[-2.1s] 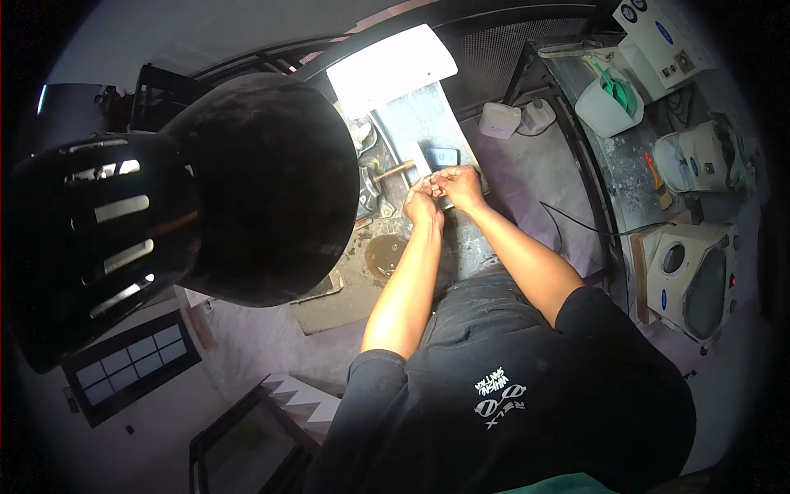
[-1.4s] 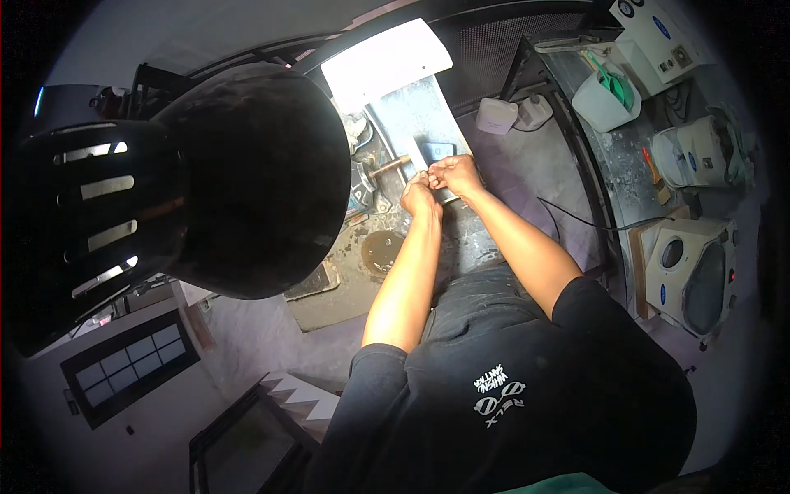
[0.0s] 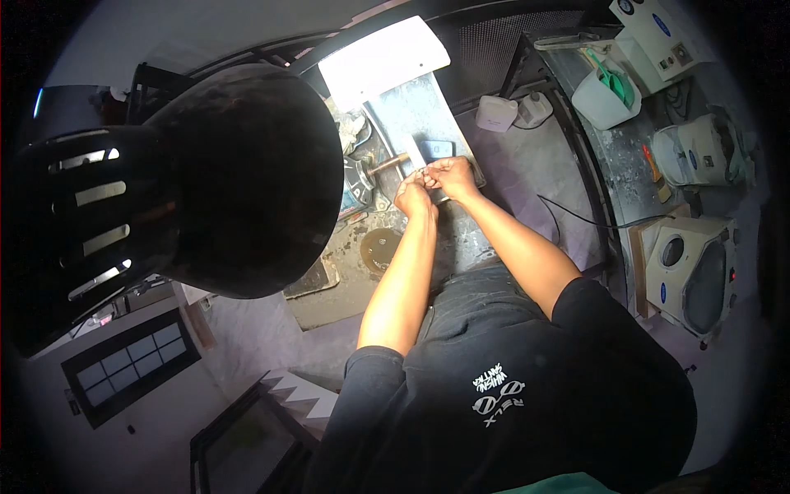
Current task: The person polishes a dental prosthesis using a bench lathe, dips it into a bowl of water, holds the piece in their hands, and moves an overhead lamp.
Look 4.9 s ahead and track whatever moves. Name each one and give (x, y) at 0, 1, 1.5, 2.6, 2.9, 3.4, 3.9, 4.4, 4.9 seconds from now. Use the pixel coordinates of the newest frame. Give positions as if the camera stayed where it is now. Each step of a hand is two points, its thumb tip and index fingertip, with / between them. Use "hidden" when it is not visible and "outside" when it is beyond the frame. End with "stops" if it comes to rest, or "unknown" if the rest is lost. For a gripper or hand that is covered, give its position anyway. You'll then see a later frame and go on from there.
small pink dental prosthesis: (422, 174) (401, 211) (394, 227) (386, 246) (389, 249) (400, 233) (415, 190) (427, 172) (425, 173)
left hand: (419, 169)/(421, 166) (395, 214)/(392, 204) (386, 232)/(383, 224) (379, 249)/(370, 244) (383, 251)/(371, 248) (388, 237)/(382, 227) (409, 193)/(415, 184) (424, 169)/(428, 162) (421, 167)/(425, 162)
right hand: (427, 163)/(426, 165) (416, 209)/(410, 201) (406, 225)/(402, 217) (403, 249)/(401, 236) (406, 256)/(407, 241) (409, 244)/(412, 228) (424, 193)/(427, 188) (431, 174)/(432, 173) (431, 172)/(431, 169)

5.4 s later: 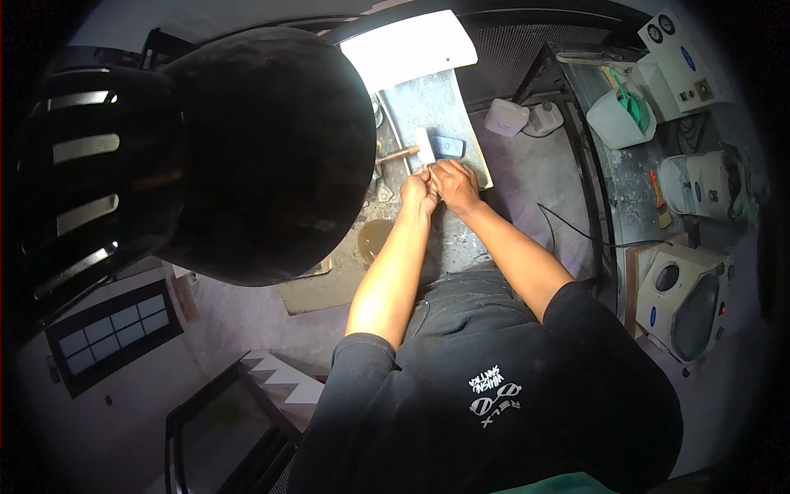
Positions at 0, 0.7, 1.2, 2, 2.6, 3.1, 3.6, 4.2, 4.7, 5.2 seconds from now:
small pink dental prosthesis: (427, 169) (431, 168) (430, 168) (437, 162) (438, 158) (439, 158) (443, 160) (442, 159) (445, 162) hidden
left hand: (423, 164)/(429, 158) (426, 161)/(429, 158) (428, 161)/(431, 157) (429, 153)/(432, 150) (432, 149)/(436, 149) (434, 148)/(439, 150) (437, 151)/(439, 149) (427, 149)/(434, 146) (438, 155)/(442, 151) (438, 160)/(441, 156)
right hand: (435, 170)/(435, 166) (436, 167)/(438, 165) (437, 167)/(437, 164) (437, 163)/(438, 160) (438, 161)/(442, 158) (439, 161)/(443, 159) (447, 164)/(448, 162) (448, 157)/(452, 156) (451, 166)/(453, 164) (453, 165)/(456, 165)

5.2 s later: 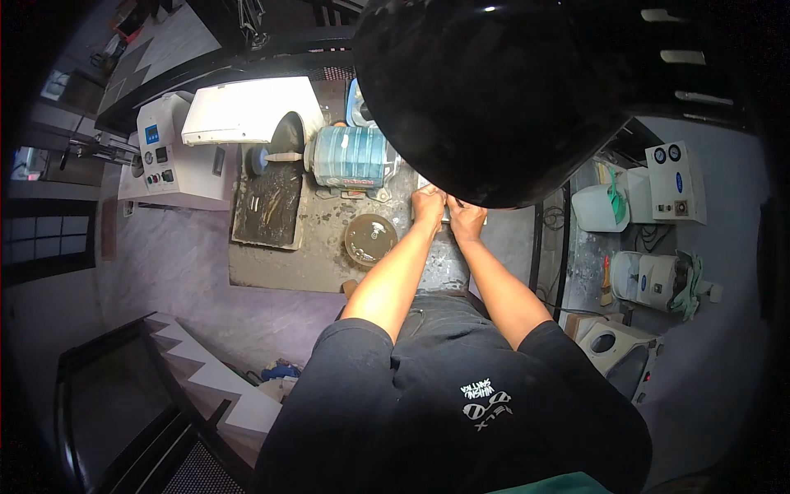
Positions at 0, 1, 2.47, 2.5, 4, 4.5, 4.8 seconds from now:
small pink dental prosthesis: hidden hidden hidden hidden (416, 206) (407, 212) (402, 221)
left hand: (443, 184)/(448, 181) (440, 177)/(445, 175) (438, 177)/(445, 175) (439, 178)/(446, 176) (410, 198)/(411, 185) (399, 219)/(398, 203) (393, 228)/(391, 213)
right hand: (452, 193)/(455, 194) (443, 184)/(463, 169) (443, 185)/(446, 181) (444, 185)/(446, 181) (430, 218)/(433, 206) (426, 230)/(428, 213) (422, 235)/(424, 219)

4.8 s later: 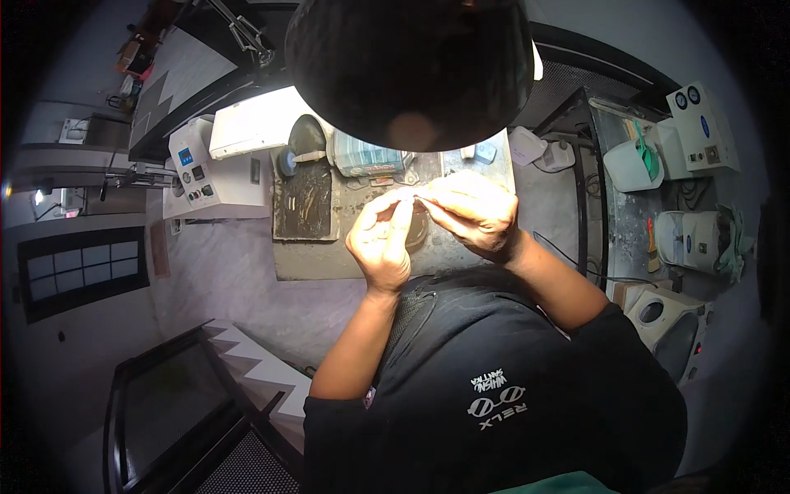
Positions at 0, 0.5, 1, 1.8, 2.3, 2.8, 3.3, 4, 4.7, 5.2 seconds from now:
small pink dental prosthesis: (412, 194) (391, 211) (345, 233) (315, 270) (321, 238) (385, 148) (377, 154) (359, 162) (303, 271) (297, 304)
black swing-arm lamp: (410, 56) (410, 56) (410, 56) (410, 56) (410, 56) (410, 56) (410, 56) (410, 56) (410, 56) (454, 10)
left hand: (406, 202)/(403, 189) (377, 213)/(378, 202) (337, 240)/(334, 232) (309, 273)/(300, 268) (317, 245)/(305, 234) (371, 154)/(369, 144) (368, 161)/(355, 150) (347, 169)/(337, 158) (302, 272)/(302, 264) (292, 307)/(292, 297)
right hand: (433, 205)/(430, 189) (426, 183)/(419, 161) (406, 177)/(386, 175) (403, 185)/(384, 176) (403, 192)/(401, 186) (394, 187)/(392, 181) (397, 195)/(392, 189) unknown

